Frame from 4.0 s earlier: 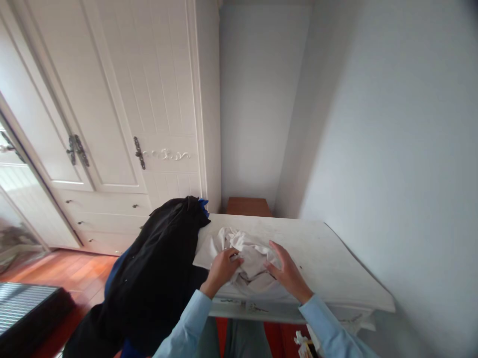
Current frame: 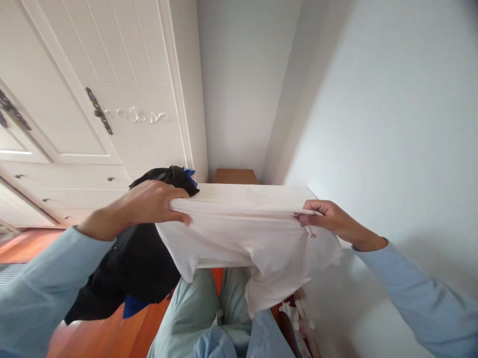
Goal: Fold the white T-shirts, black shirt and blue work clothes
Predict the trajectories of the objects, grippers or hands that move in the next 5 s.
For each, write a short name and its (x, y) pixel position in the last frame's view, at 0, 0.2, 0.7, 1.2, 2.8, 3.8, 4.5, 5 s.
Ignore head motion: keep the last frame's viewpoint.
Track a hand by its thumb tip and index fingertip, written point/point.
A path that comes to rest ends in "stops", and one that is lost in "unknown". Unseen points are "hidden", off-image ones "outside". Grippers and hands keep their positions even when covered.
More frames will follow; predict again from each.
white T-shirt with red leaf print: (254, 239) (252, 241) (261, 249) (251, 229) (247, 229) (244, 228) (247, 225) (251, 230)
right hand: (296, 219)/(304, 224) (308, 241)/(307, 239) (335, 247)/(332, 246) (318, 222)/(320, 213) (291, 201)/(290, 195) (298, 204)/(298, 196) (294, 203)/(295, 198) (319, 210)/(317, 207)

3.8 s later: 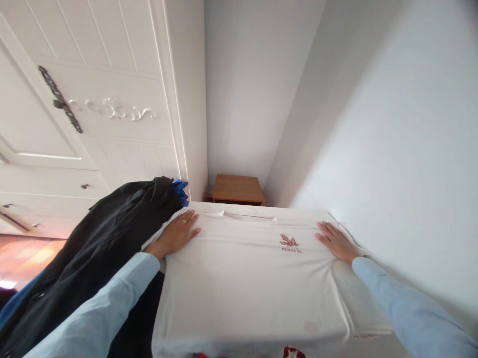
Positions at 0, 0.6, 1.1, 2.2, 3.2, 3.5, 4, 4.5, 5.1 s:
white T-shirt with red leaf print: (250, 278) (255, 274) (261, 283) (258, 293) (255, 302) (257, 304) (250, 285) (251, 285) (256, 290)
left hand: (199, 229)/(199, 216) (227, 231)/(229, 220) (238, 241)/(232, 228) (250, 261)/(240, 240) stops
right hand: (320, 236)/(319, 224) (315, 234)/(315, 226) (351, 249)/(347, 243) (333, 239)/(337, 238) (294, 247)/(289, 252) (302, 268)/(300, 273) (282, 237)/(281, 225) (298, 231)/(294, 222) (314, 262)/(311, 241)

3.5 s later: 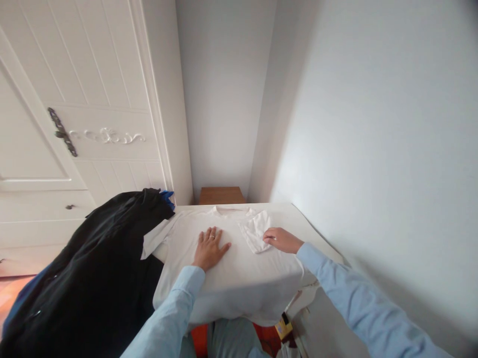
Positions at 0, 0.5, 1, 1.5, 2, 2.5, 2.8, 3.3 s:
right hand: (266, 241)/(265, 245) (255, 225)/(254, 217) (268, 220)/(265, 215) (278, 239)/(276, 224) (298, 238)/(292, 237) (290, 235)/(282, 237) (274, 223)/(270, 217) unknown

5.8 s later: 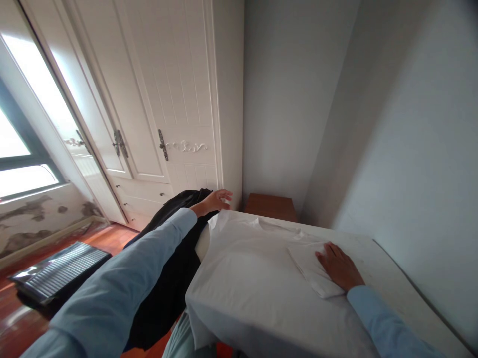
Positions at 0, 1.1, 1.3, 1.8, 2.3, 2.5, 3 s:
left hand: (231, 207)/(231, 196) (244, 234)/(242, 231) (252, 234)/(249, 225) (255, 237)/(251, 223) (253, 232)/(249, 219) (241, 231)/(241, 223) (227, 277)/(224, 260)
right hand: (320, 256)/(322, 247) (311, 245)/(310, 237) (281, 237)/(280, 228) (276, 226)/(275, 221) (276, 226)/(274, 221) (260, 242)/(259, 230) (302, 302)/(295, 281)

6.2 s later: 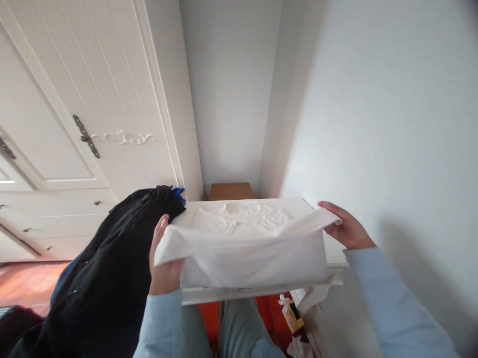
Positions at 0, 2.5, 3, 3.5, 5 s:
white T-shirt with red leaf print: (250, 247) (251, 240) (251, 240) (251, 240) (241, 243)
left hand: (174, 230)/(167, 221) (207, 226)/(202, 218) (206, 226)/(201, 218) (204, 226)/(202, 221) (198, 228)/(201, 227)

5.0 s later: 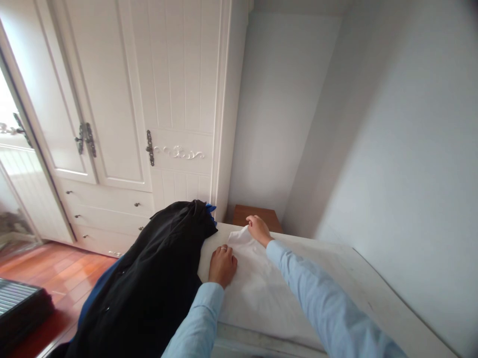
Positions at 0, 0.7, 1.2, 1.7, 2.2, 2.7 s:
right hand: (251, 227)/(245, 222) (236, 243)/(234, 241) (237, 239)/(230, 234) (237, 249)/(232, 239) (308, 250)/(307, 244) (277, 248)/(275, 237)

